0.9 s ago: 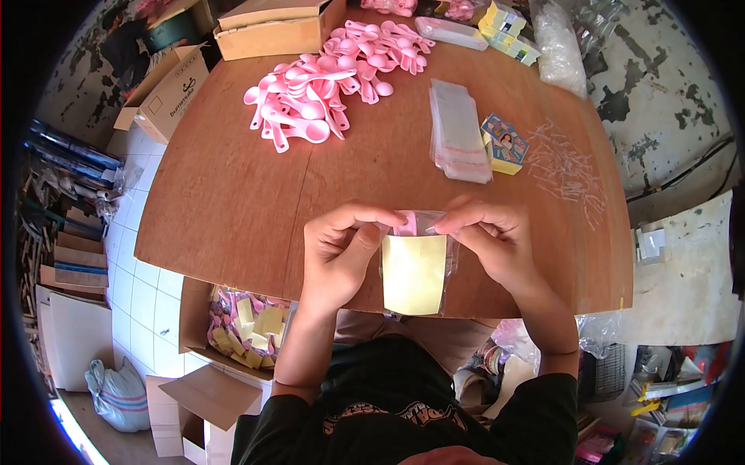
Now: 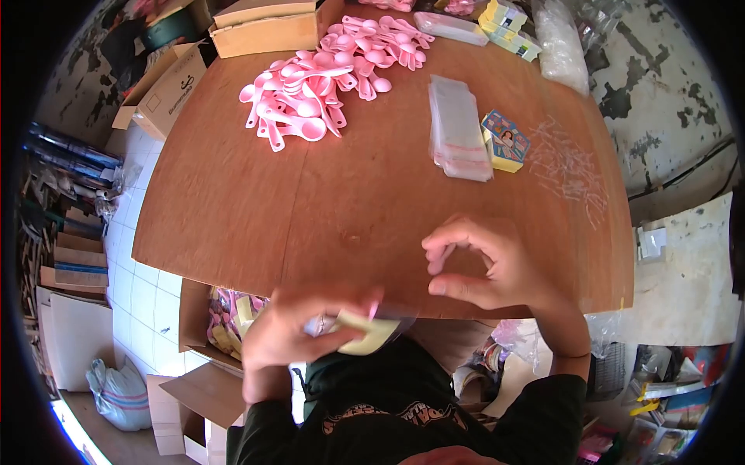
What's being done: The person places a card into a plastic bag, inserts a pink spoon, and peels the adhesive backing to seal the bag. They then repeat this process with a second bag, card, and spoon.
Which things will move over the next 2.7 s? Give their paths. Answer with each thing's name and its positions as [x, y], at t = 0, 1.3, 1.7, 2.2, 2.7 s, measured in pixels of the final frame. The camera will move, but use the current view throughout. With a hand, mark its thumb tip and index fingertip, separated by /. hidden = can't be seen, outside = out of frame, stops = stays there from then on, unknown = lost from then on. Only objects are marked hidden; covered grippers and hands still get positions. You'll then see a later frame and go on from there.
empty clear plastic bag: [459, 127] [460, 121] [397, 137] [407, 158] [395, 138]
blue picture card: [505, 136] [505, 136] [505, 136] [504, 131] [473, 147]
left hand: [355, 329]/[364, 303] [430, 155]/[423, 148] [411, 150]/[418, 157] [403, 152]/[411, 151] [400, 139]/[385, 112]
right hand: [436, 292]/[430, 252] [463, 175]/[478, 139] [446, 240]/[433, 201] [513, 142]/[525, 135] [502, 152]/[498, 153]

